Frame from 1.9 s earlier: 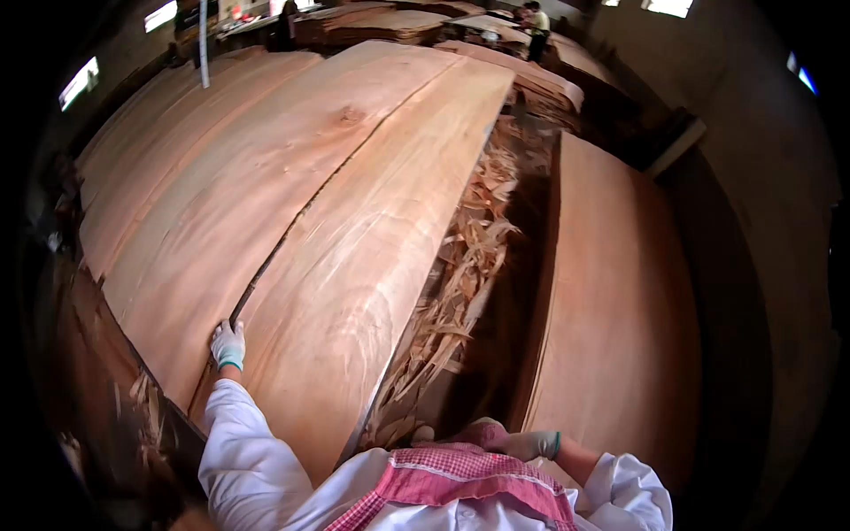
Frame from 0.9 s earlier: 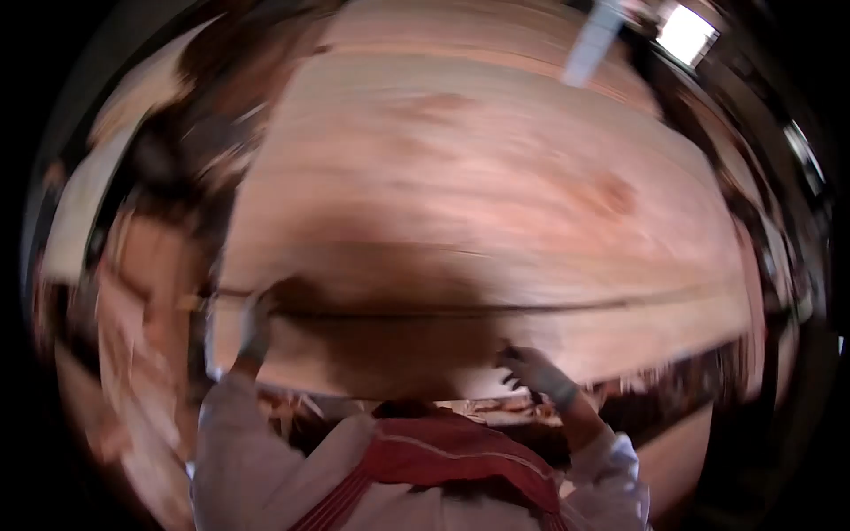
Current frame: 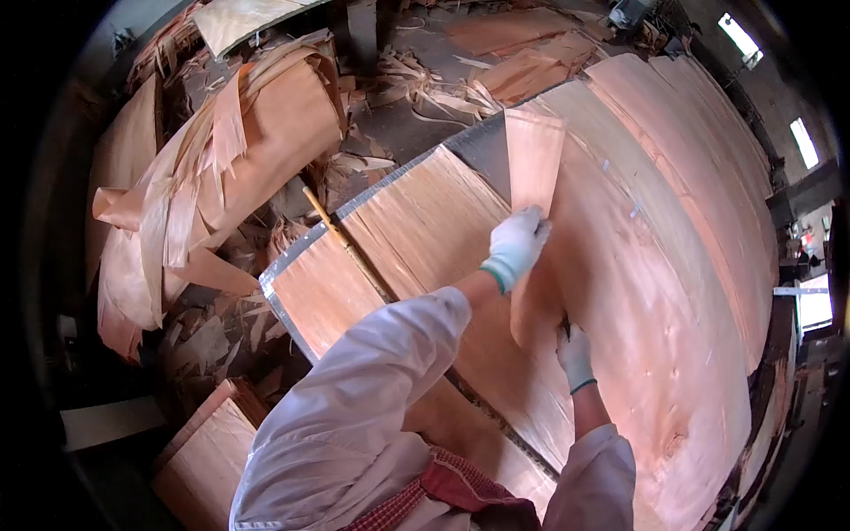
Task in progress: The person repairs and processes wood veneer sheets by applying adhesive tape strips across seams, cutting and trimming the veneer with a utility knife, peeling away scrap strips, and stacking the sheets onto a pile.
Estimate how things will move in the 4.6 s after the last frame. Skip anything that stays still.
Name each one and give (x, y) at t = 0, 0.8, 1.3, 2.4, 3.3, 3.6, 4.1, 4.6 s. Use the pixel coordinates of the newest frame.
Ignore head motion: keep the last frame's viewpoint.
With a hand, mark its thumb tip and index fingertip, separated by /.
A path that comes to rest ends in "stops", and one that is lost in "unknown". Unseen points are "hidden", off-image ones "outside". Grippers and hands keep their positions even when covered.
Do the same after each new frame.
dark utility knife: (566, 327) (533, 252) (437, 156) (604, 413) (649, 493) (671, 513) (674, 525) outside
large pink veneer sheet: (637, 345) (620, 371) stops
left hand: (544, 223)/(532, 222) (445, 175)/(443, 163) (433, 170)/(426, 153) (593, 387)/(604, 372) (651, 482)/(662, 473) (655, 479)/(663, 470) (676, 518)/(680, 512) (681, 525)/(688, 518)
right hand: (558, 328)/(561, 335) (532, 260)/(539, 263) (442, 164)/(446, 168) (606, 430)/(607, 427) (650, 498)/(649, 495) (670, 515)/(669, 512) (674, 526)/(673, 525) outside

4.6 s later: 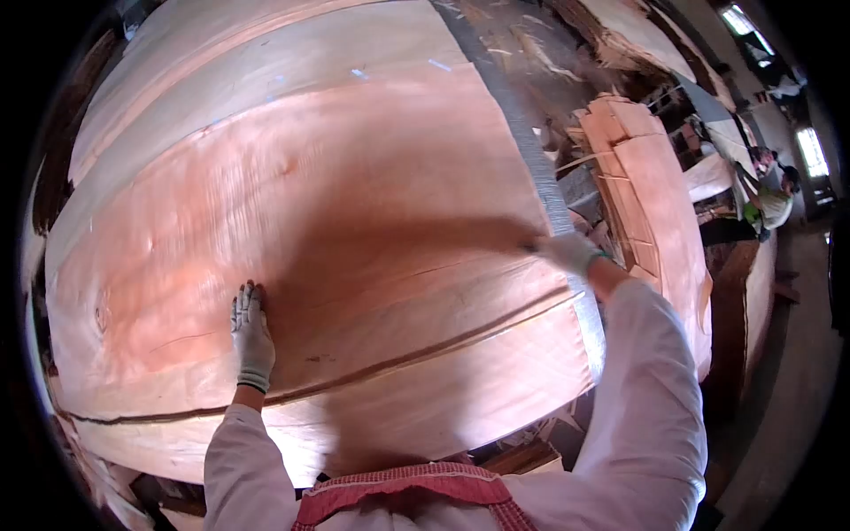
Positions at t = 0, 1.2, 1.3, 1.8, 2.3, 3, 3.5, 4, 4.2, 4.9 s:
dark utility knife: (534, 247) (163, 375) (145, 378) (123, 382) hidden hidden hidden hidden hidden (102, 304)
long narrow veneer strip: hidden (144, 369) (144, 369) (119, 368) hidden hidden (57, 394) (103, 307) (111, 306) (104, 295)
left hand: (260, 313)/(257, 285) (177, 469)/(165, 455) (172, 480)/(162, 469) (172, 501)/(167, 495) (96, 438)/(96, 431) (82, 427)/(83, 411) (56, 391)/(56, 384) (60, 313)/(63, 316) (93, 319)/(94, 319) (87, 325)/(85, 318)
right hand: (538, 251)/(534, 245) (162, 383)/(164, 371) (146, 387)/(146, 375) (124, 379)/(121, 376) unknown

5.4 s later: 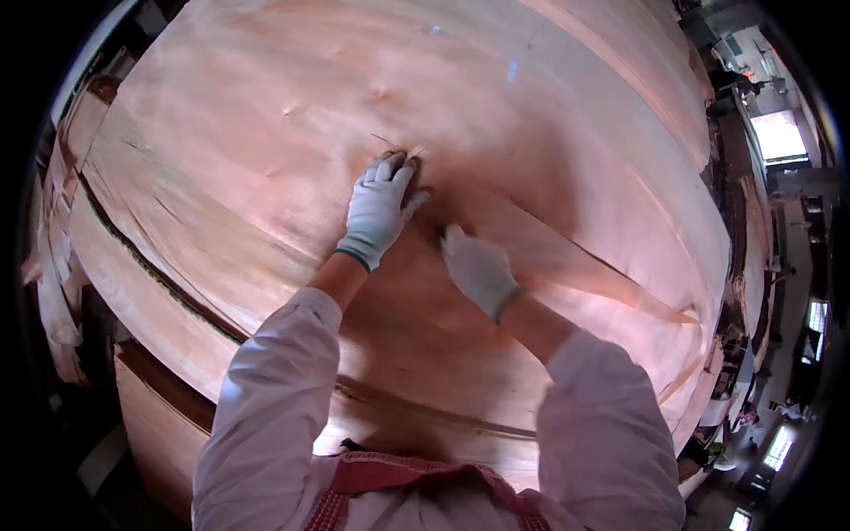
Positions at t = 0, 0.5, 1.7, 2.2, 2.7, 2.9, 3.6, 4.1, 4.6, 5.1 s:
dark utility knife: (444, 235) (448, 177) (656, 317) (726, 433) (709, 480) (577, 507) (595, 528) outside (491, 526) outside
long narrow veneer strip: (598, 279) (577, 210) (634, 289) (664, 375) (661, 428) (574, 491) (604, 486) outside (619, 508) hidden
left hand: (416, 186)/(414, 158) (427, 194)/(408, 149) (422, 221)/(426, 212) (422, 220)/(421, 208) (432, 279)/(435, 263) (490, 469)/(511, 454) outside outside outside outside
right hand: (452, 245)/(456, 240) (470, 189)/(469, 184) (653, 320)/(662, 310) (721, 431)/(732, 425) (692, 475)/(704, 463) (565, 512)/(600, 487) (590, 525)/(597, 521) outside outside/(482, 525) outside

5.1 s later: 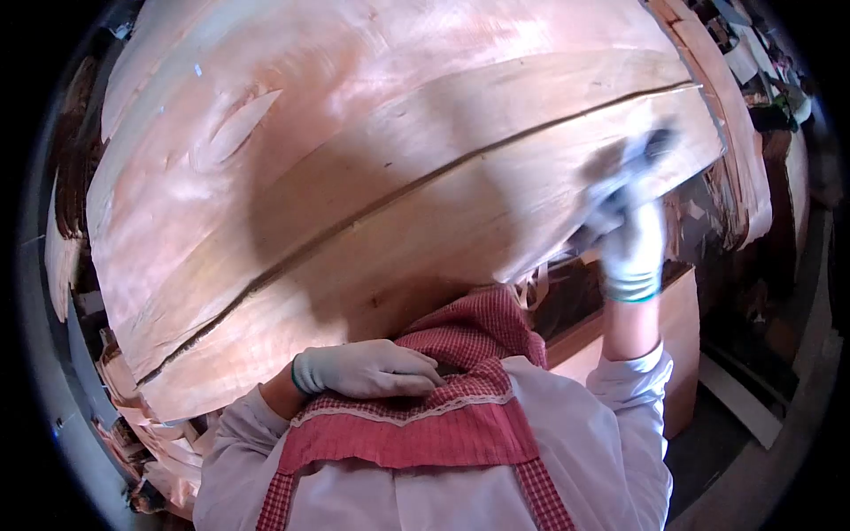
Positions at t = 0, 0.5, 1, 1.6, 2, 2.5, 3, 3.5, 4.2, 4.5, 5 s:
dark utility knife: (635, 173) (552, 109) (220, 274) (217, 183) (244, 144) (282, 86) (283, 121) (406, 107) (560, 105) (636, 118) (617, 74)
white adhesive tape strip: hidden (444, 95) (152, 303) (212, 193) (237, 164) (277, 102) (280, 137) (389, 119) (520, 93) (620, 122) (613, 82)
left hand: (427, 390)/(439, 386) (419, 170)/(431, 120) (113, 318)/(112, 311) (185, 165)/(180, 161) (203, 169)/(194, 159) (260, 118)/(257, 103) (276, 111)/(274, 93) (372, 128)/(378, 107) (527, 98)/(537, 62) (624, 93)/(626, 92) (599, 38)/(596, 29)
right hand: (615, 196)/(600, 178) (498, 126)/(498, 115) (209, 293)/(213, 272) (211, 193)/(216, 199) (234, 159)/(244, 160) (269, 93)/(277, 98) (274, 123)/(280, 129) (389, 108)/(401, 115) (553, 104)/(568, 55) (625, 113)/(625, 118) (608, 71)/(606, 75)

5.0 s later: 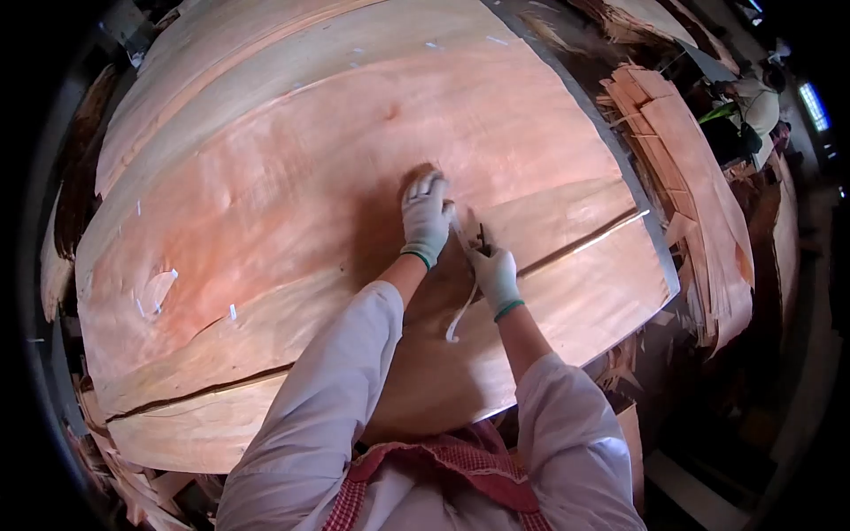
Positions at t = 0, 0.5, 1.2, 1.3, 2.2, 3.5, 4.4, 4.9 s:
dark utility knife: (485, 246) (550, 198) (613, 174) (621, 178) hidden (103, 485) (102, 402) (94, 383)
white adhesive tape strip: (469, 265) (534, 245) (601, 197) (605, 198) hidden hidden (97, 398) (94, 383)
left hand: (452, 204)/(449, 191) (531, 212)/(534, 186) (597, 201)/(607, 165) (597, 200)/(606, 169) (222, 396)/(206, 376) unknown
right hand: (468, 247)/(470, 249) (539, 198)/(541, 205) (604, 174)/(617, 186) (610, 179)/(616, 192) (660, 353)/(667, 313) (105, 487)/(100, 483) (101, 405)/(104, 404) (94, 387)/(96, 385)

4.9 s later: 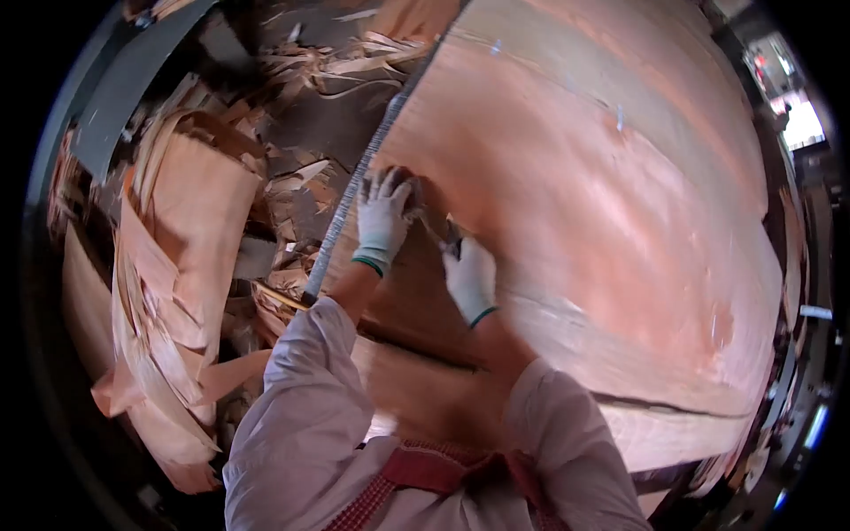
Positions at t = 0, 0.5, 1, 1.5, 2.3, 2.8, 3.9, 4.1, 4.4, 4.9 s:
long thin wooden stick: (471, 368) (471, 368) (471, 368) (471, 368) (471, 368) (471, 368) (580, 448) (586, 442) (662, 243) (621, 56)
dark utility knife: (453, 240) (552, 279) (587, 306) (649, 334) (539, 436) (414, 446) (360, 395) (381, 410) (365, 374) (398, 83)
white adhesive tape strip: (432, 232) (528, 271) (575, 305) (639, 329) hidden hidden hidden hidden hidden hidden
left hand: (416, 204)/(409, 182) (504, 279)/(504, 259) (543, 306)/(548, 284) (600, 338)/(605, 323) (391, 458)/(392, 446) (345, 501)/(342, 492) (291, 332)/(292, 322) (321, 324)/(312, 317) (383, 141)/(375, 136) outside
right hand: (445, 250)/(456, 250) (544, 288)/(545, 294) (582, 317)/(586, 318) (640, 333)/(641, 340) (528, 435)/(524, 430) (401, 451)/(408, 435) (354, 390)/(369, 385) (356, 388)/(368, 387) (357, 366)/(371, 374) (395, 77)/(398, 81)

